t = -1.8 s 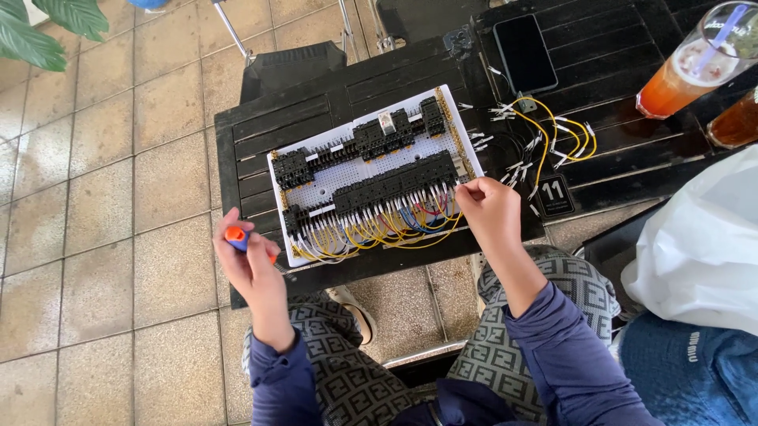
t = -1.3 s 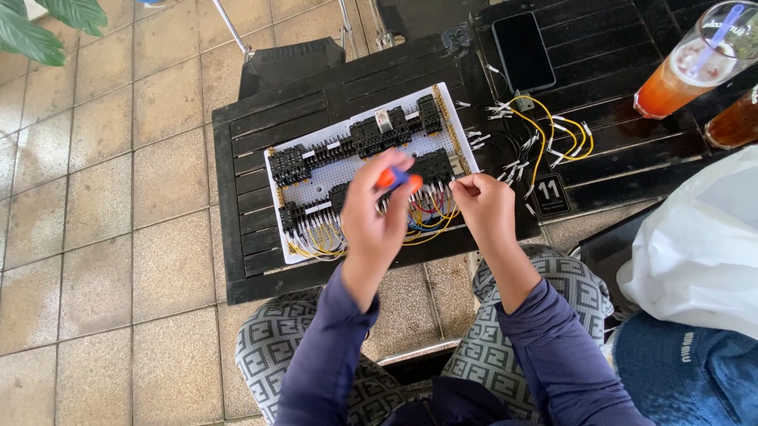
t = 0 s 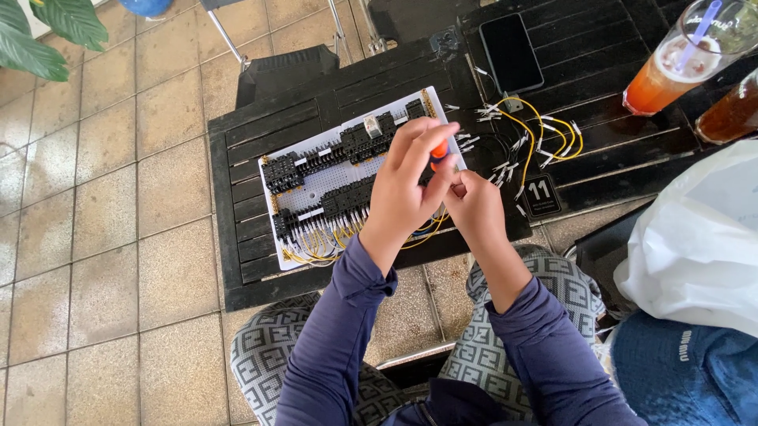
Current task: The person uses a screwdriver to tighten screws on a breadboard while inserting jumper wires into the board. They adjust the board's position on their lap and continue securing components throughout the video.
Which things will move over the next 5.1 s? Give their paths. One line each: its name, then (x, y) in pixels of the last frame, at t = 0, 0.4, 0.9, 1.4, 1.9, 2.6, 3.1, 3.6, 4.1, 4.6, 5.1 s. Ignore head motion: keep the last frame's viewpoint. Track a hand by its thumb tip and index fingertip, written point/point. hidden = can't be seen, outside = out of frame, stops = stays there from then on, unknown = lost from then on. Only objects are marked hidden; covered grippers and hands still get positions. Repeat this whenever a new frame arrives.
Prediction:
white breadboard with terminal blocks and wiring: (365, 178) (365, 178) (365, 178) (365, 178) (363, 181) (357, 181) (358, 171) (362, 193) (321, 204) (354, 235) (385, 222)
orange and blue screwdriver: (439, 155) (446, 152) (444, 152) (451, 158) (254, 187) (277, 275) (283, 295) (293, 341) (297, 340) (384, 373) (364, 387)
left hand: (454, 156)/(452, 123) (441, 157)/(465, 117) (450, 153)/(463, 115) (454, 158)/(479, 128) (264, 182)/(244, 142) (289, 259)/(279, 251) (292, 272)/(283, 259) (302, 310)/(301, 299) (302, 316)/(301, 309) (409, 361)/(406, 345) (389, 380)/(402, 351)
right hand: (446, 187)/(449, 187) (444, 187)/(443, 188) (444, 190)/(445, 189) (444, 190)/(445, 188) (464, 192)/(472, 186) (465, 190)/(474, 182) (459, 161)/(469, 149) (470, 153)/(469, 155) (396, 140)/(396, 129) (447, 204)/(463, 206) (439, 308)/(443, 282)

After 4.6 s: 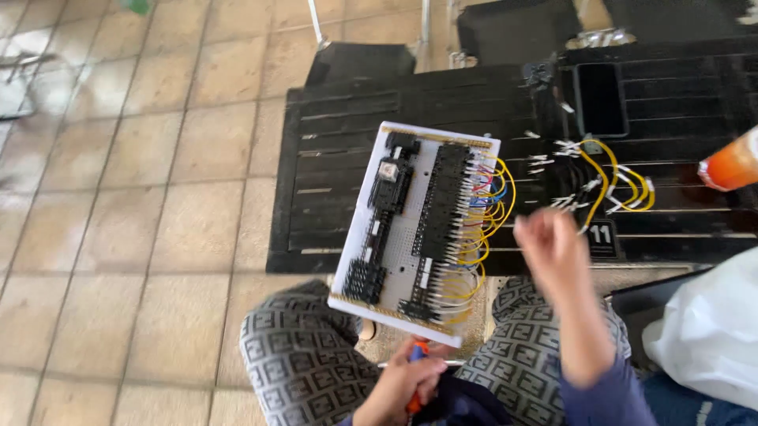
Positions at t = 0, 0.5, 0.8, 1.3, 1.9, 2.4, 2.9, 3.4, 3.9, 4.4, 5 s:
white breadboard with terminal blocks and wiring: (415, 231) (441, 227) (445, 242) (446, 246) (446, 200) (438, 198) stops
orange and blue screwdriver: (416, 369) (400, 376) (340, 313) (390, 311) (462, 300) (444, 283) (443, 279) (382, 238) (417, 202) (448, 178) (494, 123)
black jumper wire with white tips: hidden hidden hidden hidden hidden hidden (574, 157) (567, 145) (583, 149) (534, 183) (524, 180)
left hand: (444, 364)/(441, 348) (427, 376)/(442, 352) (361, 298)/(362, 282) (415, 303)/(406, 293) (484, 291)/(464, 269) (460, 279)/(458, 271) (459, 278)/(456, 266) (391, 245)/(388, 205) (424, 207)/(411, 174) (456, 185)/(444, 157) (503, 129)/(502, 93)
right hand: (518, 225)/(529, 230) (479, 321)/(486, 297) (517, 327)/(518, 299) (553, 259)/(543, 234) (538, 144)/(537, 130) (590, 149)/(588, 135) (565, 159)/(562, 147) (565, 146)/(570, 143) (588, 147)/(587, 142) (528, 187)/(531, 183) (522, 183)/(523, 177)

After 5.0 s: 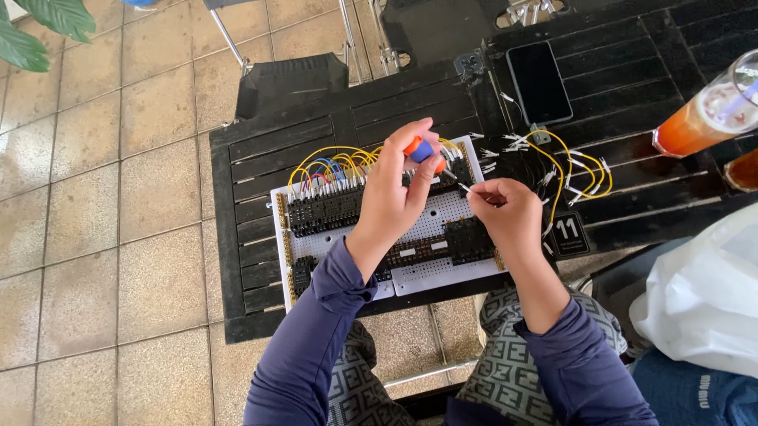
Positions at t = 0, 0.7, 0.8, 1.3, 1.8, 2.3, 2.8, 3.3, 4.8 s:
orange and blue screwdriver: (424, 154) (455, 166) (456, 167) (452, 160) (455, 160) hidden hidden hidden (453, 156)
black jumper wire with white tips: (476, 194) (471, 202) (471, 202) (469, 202) (471, 204) (471, 209) (474, 205) (471, 207) (466, 195)
left hand: (436, 158)/(425, 121) (465, 172)/(474, 141) (464, 173)/(476, 142) (458, 162)/(476, 121) (458, 161)/(468, 120) (466, 170)/(487, 128) (452, 166)/(472, 112) (461, 161)/(472, 132) (451, 167)/(459, 106)
right hand: (475, 197)/(475, 191) (474, 197)/(468, 199) (473, 198)/(468, 202) (469, 197)/(466, 199) (474, 194)/(468, 202) (472, 195)/(472, 209) (475, 203)/(473, 206) (471, 198)/(467, 204) (463, 192)/(467, 187)

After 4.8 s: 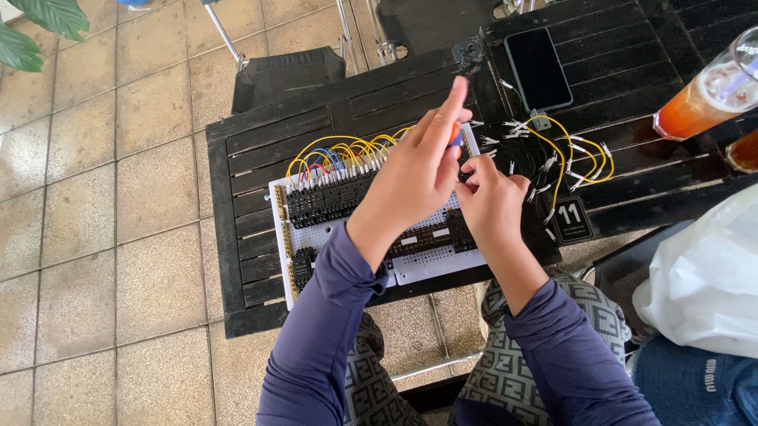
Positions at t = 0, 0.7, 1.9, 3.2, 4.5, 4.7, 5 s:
orange and blue screwdriver: (454, 136) (458, 141) (458, 153) (460, 150) (411, 205) (413, 200) (406, 188)
black jumper wire with white tips: (465, 182) (461, 179) (474, 189) (482, 195) (457, 181) (464, 171) (462, 172)
left hand: (451, 148)/(459, 83) (461, 139)/(464, 92) (454, 158)/(472, 89) (451, 155)/(475, 100) (401, 221)/(417, 195) (417, 207)/(425, 190) (415, 194)/(416, 176)
right hand: (462, 180)/(467, 174) (457, 187)/(464, 171) (476, 191)/(472, 171) (499, 181)/(500, 160) (457, 173)/(466, 158) (468, 162)/(485, 136) (472, 170)/(471, 163)

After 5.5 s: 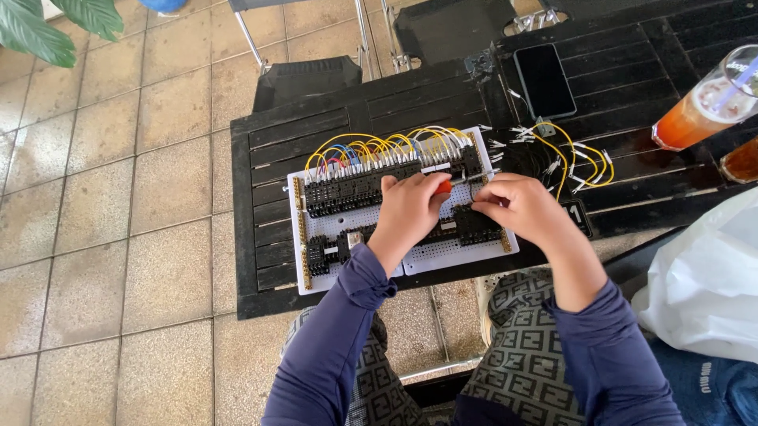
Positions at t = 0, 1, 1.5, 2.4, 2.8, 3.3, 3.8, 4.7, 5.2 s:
orange and blue screwdriver: (439, 187) (408, 186) (396, 199) (444, 205) (479, 236) (405, 182) (396, 176) (403, 178) (407, 179)
black jumper wire with white tips: (469, 199) (463, 186) (445, 186) (464, 196) (508, 196) (486, 178) (469, 181) stops
left hand: (451, 194)/(447, 179) (426, 175)/(425, 153) (408, 176)/(401, 175) (472, 205)/(464, 204) (499, 235)/(497, 229) (416, 198)/(403, 161) (402, 183)/(395, 142) (409, 183)/(404, 148) (415, 183)/(410, 150)
right hand: (476, 209)/(476, 205) (479, 191)/(481, 187) (466, 181)/(469, 190) (464, 198)/(470, 192) (518, 168)/(514, 163) (483, 184)/(486, 175) (470, 183)/(478, 182) (468, 180)/(480, 179) (466, 181)/(474, 168)

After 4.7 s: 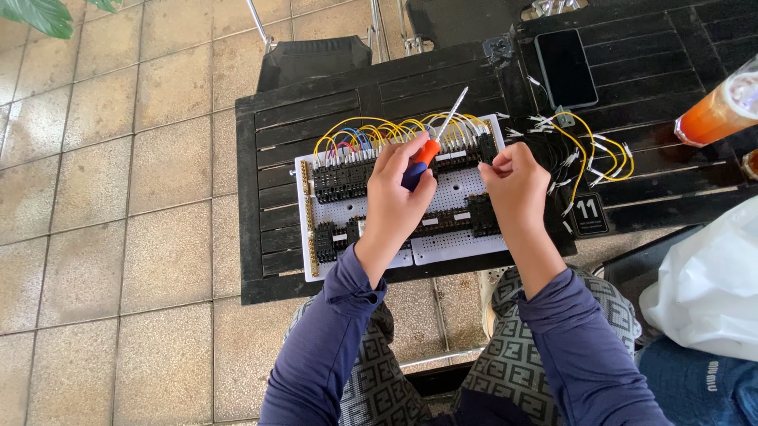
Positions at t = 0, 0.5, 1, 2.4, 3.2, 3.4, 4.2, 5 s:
orange and blue screwdriver: (419, 164) (424, 166) (423, 164) (418, 164) (418, 164) (417, 164) (422, 143) (466, 119)
left hand: (425, 170)/(422, 132) (432, 170)/(429, 135) (431, 167)/(428, 138) (426, 164)/(420, 138) (425, 163)/(421, 138) (426, 164)/(421, 138) (431, 146)/(404, 115) (479, 125)/(463, 86)
right hand: (483, 169)/(497, 168) (481, 170)/(490, 156) (487, 169)/(492, 155) (486, 172)/(495, 154) (486, 171)/(497, 153) (488, 171)/(499, 155) (483, 169)/(489, 144) (484, 166)/(498, 132)

